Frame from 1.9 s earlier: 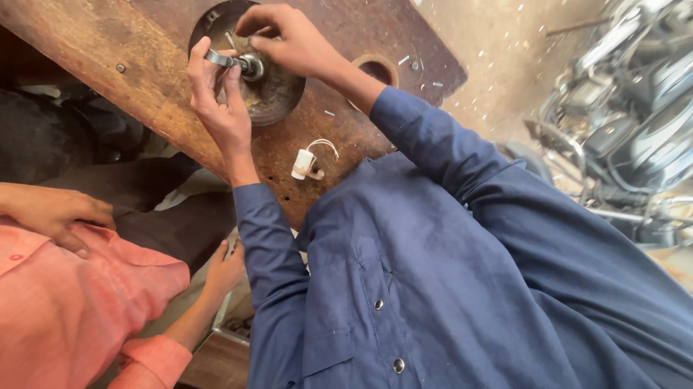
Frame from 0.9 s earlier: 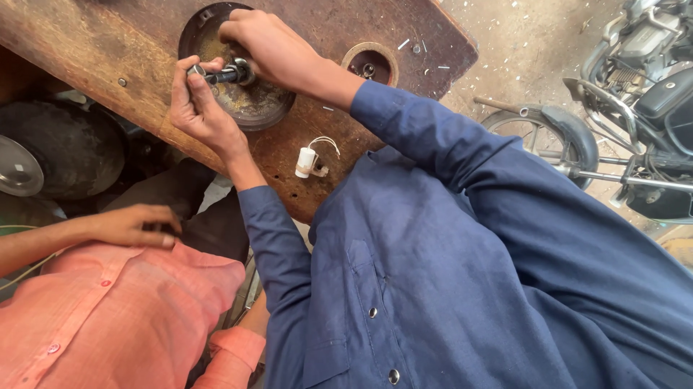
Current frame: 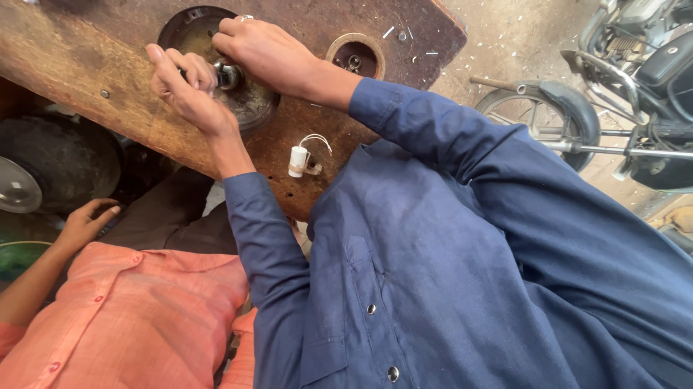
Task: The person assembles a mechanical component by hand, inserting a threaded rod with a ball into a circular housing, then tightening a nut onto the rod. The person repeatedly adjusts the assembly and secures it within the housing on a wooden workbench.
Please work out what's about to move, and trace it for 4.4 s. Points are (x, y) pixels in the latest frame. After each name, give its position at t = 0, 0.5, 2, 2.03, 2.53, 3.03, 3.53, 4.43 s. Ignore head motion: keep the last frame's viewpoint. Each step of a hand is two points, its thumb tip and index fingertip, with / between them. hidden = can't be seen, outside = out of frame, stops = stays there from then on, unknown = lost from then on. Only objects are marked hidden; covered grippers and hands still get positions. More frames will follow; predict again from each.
dark round metal housing: (220, 68) (207, 48) stops
threaded metal rod with bearing: (210, 75) (213, 69) (179, 63) (181, 64) hidden hidden hidden hidden
left hand: (146, 58)/(187, 89) (149, 45)/(191, 74) (93, 7)/(169, 43) (95, 7)/(170, 43) (103, 15)/(169, 40) (85, 15)/(153, 48) (134, 7)/(191, 39) (151, 231)/(145, 199)
right hand: (231, 57)/(234, 50) (242, 101)/(234, 88) (231, 42)/(221, 12) (233, 45)/(224, 15) (202, 55)/(165, 11) (173, 71)/(145, 48) (249, 46)/(214, 10) (208, 76)/(168, 71)

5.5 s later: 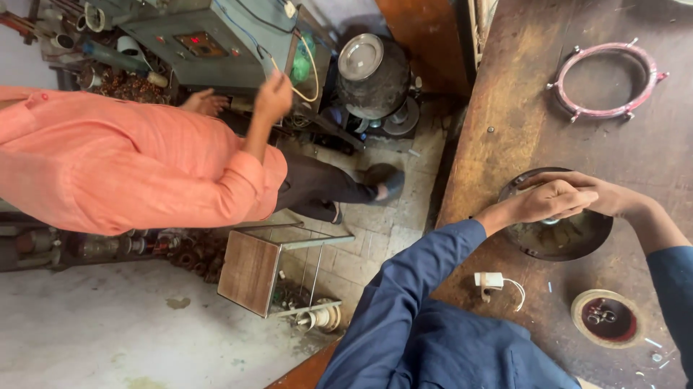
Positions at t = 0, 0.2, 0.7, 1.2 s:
left hand: (601, 202)/(571, 235) (594, 197)/(576, 233) (576, 185)/(554, 209) (554, 194)/(537, 216)
right hand: (541, 207)/(512, 180) (541, 220)/(506, 183) (572, 249)/(569, 234) (534, 247)/(577, 219)

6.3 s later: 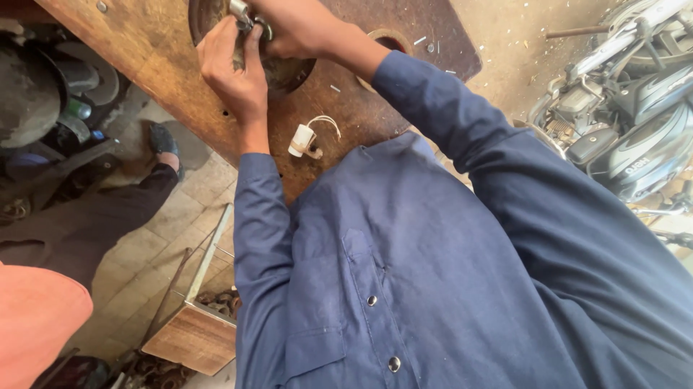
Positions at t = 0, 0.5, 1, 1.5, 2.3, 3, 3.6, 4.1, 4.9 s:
threaded metal rod with bearing: (248, 18) (236, 19) (246, 8) (258, 26) (257, 25) (257, 24) (255, 24) (255, 25) outside
left hand: (257, 26)/(241, 19) (253, 28)/(239, 22) (223, 6)/(218, 2) outside outside outside outside outside outside
right hand: (264, 45)/(242, 10) (256, 37)/(226, 7) (238, 30)/(233, 4) (297, 43)/(280, 18) (247, 50)/(232, 28) (277, 37)/(245, 4) (289, 35)/(283, 24) (273, 95)/(258, 79) (241, 14)/outside

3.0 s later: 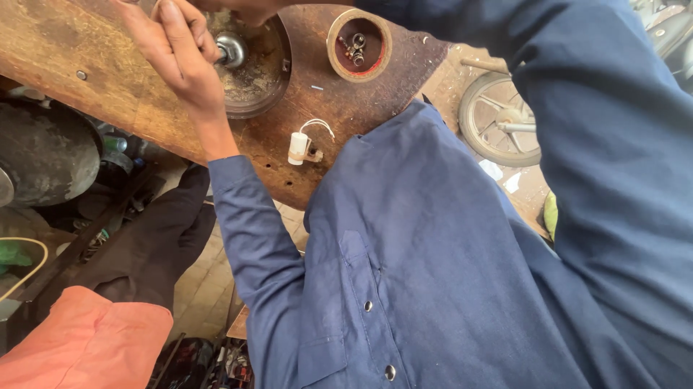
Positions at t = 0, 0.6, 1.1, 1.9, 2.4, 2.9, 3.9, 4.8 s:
dark round metal housing: (228, 54) (228, 54) (228, 54) (228, 54) (228, 54) (228, 54) (228, 54) (227, 71)
threaded metal rod with bearing: (220, 46) (218, 47) (219, 47) (173, 36) (122, 23) (202, 53) (216, 59) (221, 67)
left hand: (172, 7)/outside (160, 7)/outside (155, 5)/outside outside outside (163, 12)/(166, 5) (158, 31)/(162, 29) (169, 42)/(164, 32)
right hand: (248, 46)/(205, 24) (258, 41)/(248, 33) (259, 107)/(239, 97) (204, 38)/(183, 3) (253, 33)/(241, 4) (272, 83)/(261, 76) (250, 61)/(173, 29) (252, 82)/(233, 54)

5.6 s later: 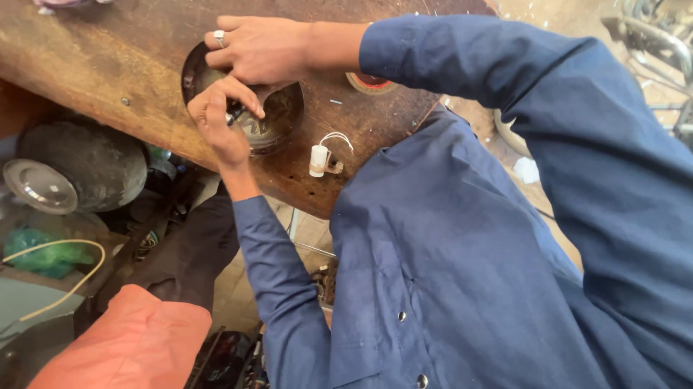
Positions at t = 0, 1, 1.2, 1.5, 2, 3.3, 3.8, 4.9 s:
dark round metal housing: (243, 95) (243, 107) (249, 124) (268, 153) (267, 145) (279, 146) (235, 117) (224, 117)
threaded metal rod with bearing: (233, 113) (253, 115) (264, 157) (268, 165) (262, 150) (261, 147) (246, 109) (235, 106)
left hand: (218, 83)/(247, 96) (238, 103)/(245, 127) (291, 170)/(275, 156) (290, 181)/(284, 169) (284, 127)/(287, 143) (254, 103)/(273, 127) (239, 93)/(263, 111) (279, 116)/(221, 103)
right hand: (269, 108)/(252, 76) (296, 119)/(260, 94) (311, 141)/(244, 133) (314, 174)/(274, 163) (309, 169)/(256, 136) (305, 159)/(255, 101) (278, 121)/(223, 57) (206, 71)/(243, 96)

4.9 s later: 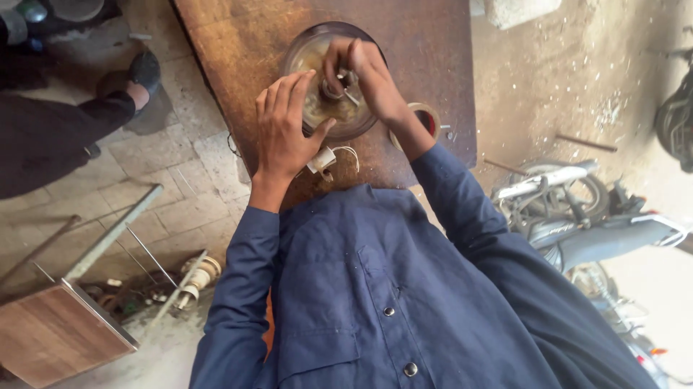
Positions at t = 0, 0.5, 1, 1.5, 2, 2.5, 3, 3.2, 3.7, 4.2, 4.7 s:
dark round metal housing: (331, 82) (330, 89) (326, 89) (325, 89) (318, 90) (314, 88) (318, 86) (310, 83) (315, 83) (321, 85) (322, 82)
threaded metal rod with bearing: (337, 83) (339, 89) (319, 94) (313, 97) (312, 94) (320, 94) (320, 88) (305, 81) (310, 86) (325, 88) (325, 88)
left hand: (339, 116)/(312, 68) (359, 115)/(357, 97) (360, 94)/(330, 105) (337, 68)/(326, 105) (321, 60)/(324, 102) (358, 125)/(346, 118) (350, 82)/(316, 94) (333, 50)/(304, 88) (302, 82)/(298, 104) (254, 73)/(250, 59) (272, 81)/(266, 71)
right hand: (363, 48)/(338, 82) (347, 103)/(346, 78) (331, 97)/(318, 75) (333, 110)/(324, 78) (335, 103)/(320, 79) (319, 104)/(319, 83) (322, 90)/(312, 64) (317, 107)/(312, 73) (317, 105)/(306, 57) (337, 108)/(322, 57) (348, 102)/(341, 69)

